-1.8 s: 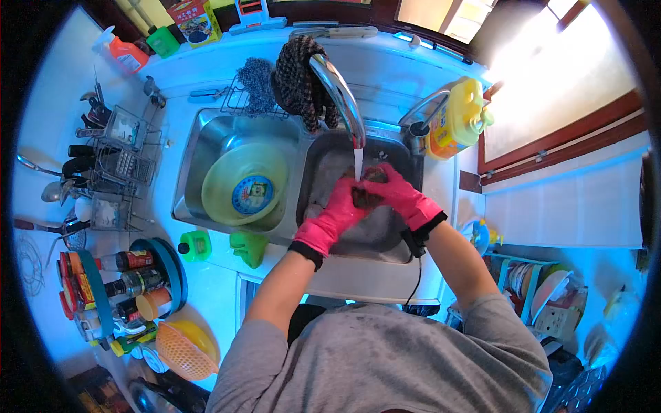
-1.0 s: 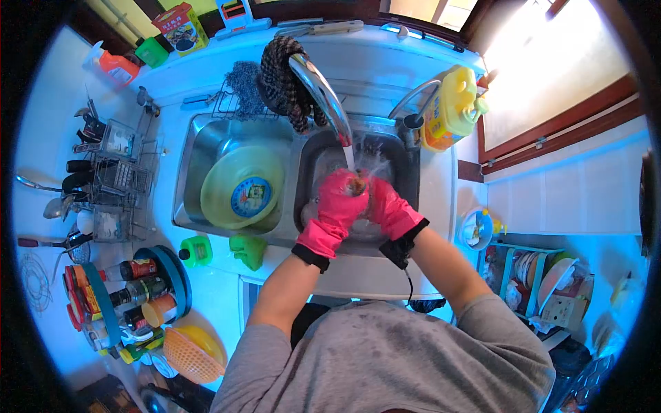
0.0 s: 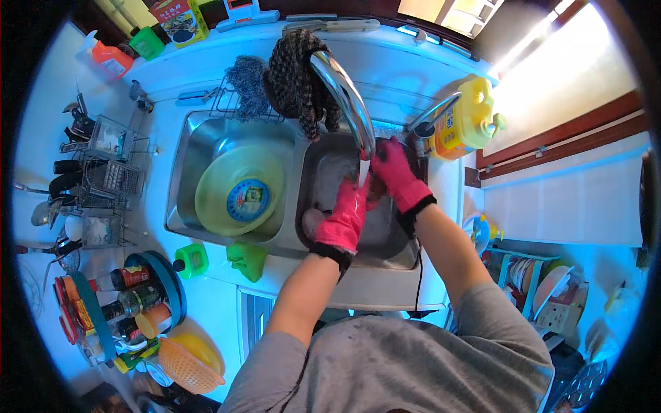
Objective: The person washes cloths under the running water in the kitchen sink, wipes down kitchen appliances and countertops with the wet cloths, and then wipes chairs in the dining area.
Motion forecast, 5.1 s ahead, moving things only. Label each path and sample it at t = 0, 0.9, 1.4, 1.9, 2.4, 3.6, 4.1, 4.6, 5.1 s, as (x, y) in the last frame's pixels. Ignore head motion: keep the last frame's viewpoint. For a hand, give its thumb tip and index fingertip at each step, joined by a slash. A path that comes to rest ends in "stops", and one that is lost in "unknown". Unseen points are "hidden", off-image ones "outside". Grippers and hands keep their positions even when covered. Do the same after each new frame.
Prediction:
brown and teal cloth: (378, 182) (375, 161) (380, 154) (348, 139) (378, 169) (396, 128) (405, 166) (367, 166) (373, 182)
left hand: (371, 176)/(365, 171) (359, 197)/(357, 194) (390, 197)/(378, 173) (375, 188)/(366, 179) (363, 198)/(353, 182) (352, 214)/(348, 198) (358, 202)/(357, 191) (350, 207)/(345, 191) (372, 201)/(367, 187)
right hand: (372, 156)/(382, 137) (384, 132)/(388, 127) (387, 151)/(394, 139) (349, 132)/(349, 128) (380, 150)/(383, 146) (380, 146)/(379, 131) (400, 173)/(399, 162) (361, 139)/(357, 137) (369, 195)/(364, 189)

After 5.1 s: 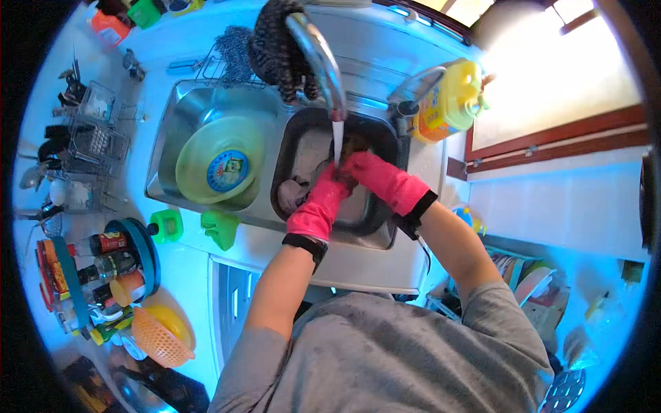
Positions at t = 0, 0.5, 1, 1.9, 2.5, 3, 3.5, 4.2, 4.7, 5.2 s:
brown and teal cloth: (352, 157) (358, 151) (340, 164) (338, 161) (345, 175) (346, 170) (334, 164) (333, 165) (336, 162) (346, 176)
left hand: (350, 175)/(346, 162) (332, 147)/(327, 133) (312, 133)/(307, 130) (310, 139)/(332, 140) (325, 172)/(340, 164) (352, 194)/(354, 175) (327, 140)/(350, 148) (342, 166)/(341, 156) (328, 141)/(352, 149) (340, 156)/(334, 155)
right hand: (347, 169)/(342, 163) (412, 96)/(395, 89) (371, 129)/(367, 123) (349, 173)/(337, 151) (370, 147)/(348, 146) (338, 156)/(341, 150) (338, 186)/(330, 167) (326, 170)/(324, 154) (340, 186)/(334, 174) (345, 158)/(348, 155)

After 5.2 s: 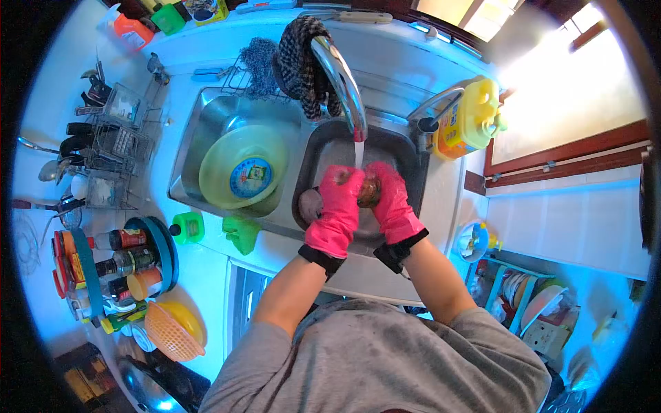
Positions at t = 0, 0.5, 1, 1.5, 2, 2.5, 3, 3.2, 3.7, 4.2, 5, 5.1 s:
brown and teal cloth: (366, 190) (353, 187) (344, 190) (363, 198) (303, 229) (258, 262) (284, 297) stops
pale pink cloth: (310, 204) (310, 204) (310, 204) (310, 204) (332, 205) (352, 206) (362, 192) (361, 199) (429, 173) (361, 179) (374, 180) (365, 180)
left hand: (361, 171)/(355, 169) (350, 162)/(344, 159) (342, 150)/(365, 159) (351, 164)/(349, 167) (303, 201)/(296, 203) (250, 248)/(248, 247) (296, 210)/(283, 190) (348, 189)/(341, 160) (370, 179)/(375, 171) (356, 170)/(361, 164) (341, 179)/(360, 172) (345, 185)/(358, 170)
right hand: (365, 173)/(368, 169) (375, 168)/(355, 157) (361, 210)/(345, 205) (377, 167)/(369, 169) (303, 209)/(302, 189) (364, 204)/(363, 189) (379, 164)/(377, 154) (379, 155)/(374, 143) (543, 173)/(553, 141) (350, 191)/(349, 166) (406, 155)/(392, 145) (390, 147)/(373, 146)

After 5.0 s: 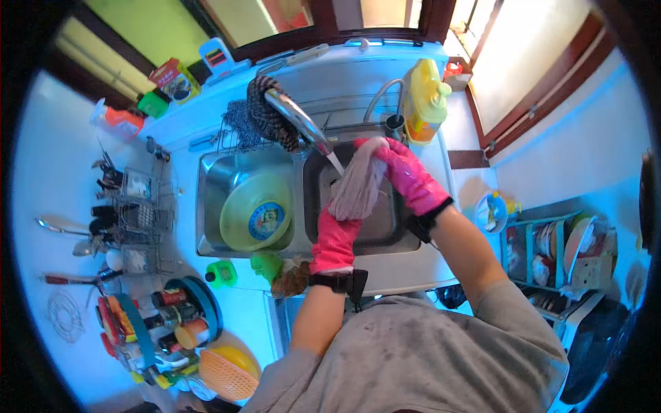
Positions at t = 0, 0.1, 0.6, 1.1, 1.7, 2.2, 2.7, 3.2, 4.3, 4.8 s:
pale pink cloth: (358, 183) (354, 186) (350, 186) (352, 187) (350, 182) (351, 183) (356, 180) (348, 189) (362, 195) (378, 205)
left hand: (333, 193)/(348, 182) (337, 195)/(345, 181) (368, 193)/(357, 176) (336, 185)/(348, 179) (368, 198)/(371, 173) (330, 169)/(341, 166) (341, 161)/(352, 159) (335, 175)/(327, 166) (377, 187)/(365, 170) (396, 234)/(402, 226)
right hand: (373, 152)/(362, 149) (367, 152)/(354, 157) (340, 164)/(340, 163) (365, 155)/(359, 148) (337, 172)/(341, 161) (355, 191)/(352, 182) (370, 170)/(373, 166) (351, 193)/(344, 176) (360, 175)/(356, 177) (346, 189)/(354, 197)

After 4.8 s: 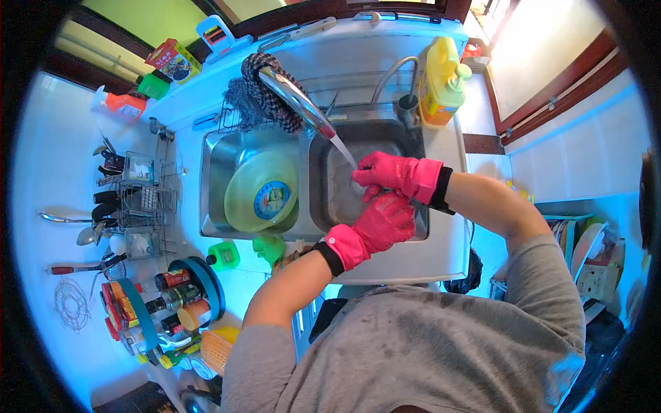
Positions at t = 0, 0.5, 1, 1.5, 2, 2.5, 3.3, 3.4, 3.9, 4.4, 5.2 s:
brown and teal cloth: (292, 258) (292, 258) (292, 258) (292, 258) (292, 258) (303, 299) (426, 254) (425, 247) hidden hidden outside
pale pink cloth: (385, 193) (375, 185) (372, 168) (249, 271) (313, 270) (340, 263) (423, 197) (418, 197) (413, 259) (466, 345) outside
thin chrome faucet lever: (332, 104) (332, 104) (328, 101) (324, 99) (337, 123) hidden hidden hidden hidden hidden hidden
left hand: (403, 224)/(410, 216) (391, 201)/(390, 187) (386, 218)/(389, 213) (234, 262)/(227, 257) (328, 285)/(307, 242) (344, 290)/(343, 265) (484, 234)/(479, 192) (474, 237)/(475, 193) (430, 315)/(433, 297) (462, 377)/(467, 368) outside
right hand: (352, 174)/(360, 182) (338, 153)/(345, 156) (353, 129)/(350, 128) (321, 84)/(323, 85) (408, 201)/(396, 175) (475, 295)/(485, 280) outside outside outside outside outside

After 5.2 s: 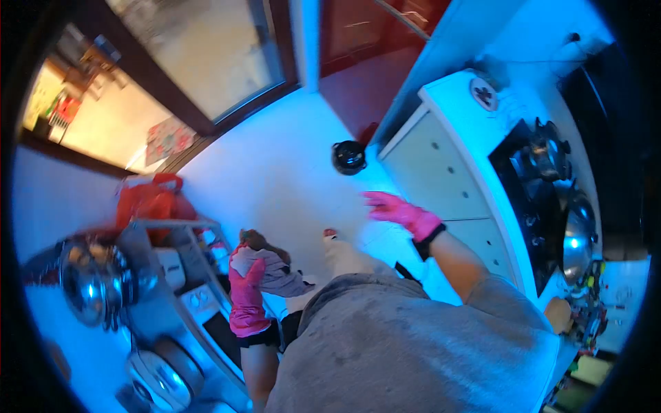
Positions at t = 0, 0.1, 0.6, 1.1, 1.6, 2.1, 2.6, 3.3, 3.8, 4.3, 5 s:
brown and teal cloth: (263, 245) (301, 200) (467, 162) (461, 120) hidden hidden hidden hidden hidden hidden hidden
pale pink cloth: (274, 273) (301, 238) (417, 145) (454, 118) (464, 138) hidden hidden hidden hidden hidden hidden
black pot: (349, 157) (349, 157) (349, 157) (349, 157) (349, 157) (353, 160) (344, 178) (336, 293) (312, 350) (299, 358) (291, 358)
left hand: (261, 262)/(247, 244) (287, 224)/(282, 198) (429, 110)/(425, 113) (455, 104)/(447, 94) (335, 158)/(326, 160) (343, 151)/(335, 152) (332, 174)/(324, 183) (341, 316)/(341, 310) (325, 359)/(324, 357) (315, 368)/(315, 368) (304, 367)/(316, 369)
right hand: (374, 217)/(368, 196) (342, 209)/(331, 175) (466, 153)/(475, 149) (458, 111)/(460, 98) (366, 157)/(370, 160) (364, 161)/(365, 166) (364, 162)/(364, 165) (320, 287)/(314, 276) (295, 354)/(294, 350) (287, 365)/(287, 360) (273, 353)/(266, 358)

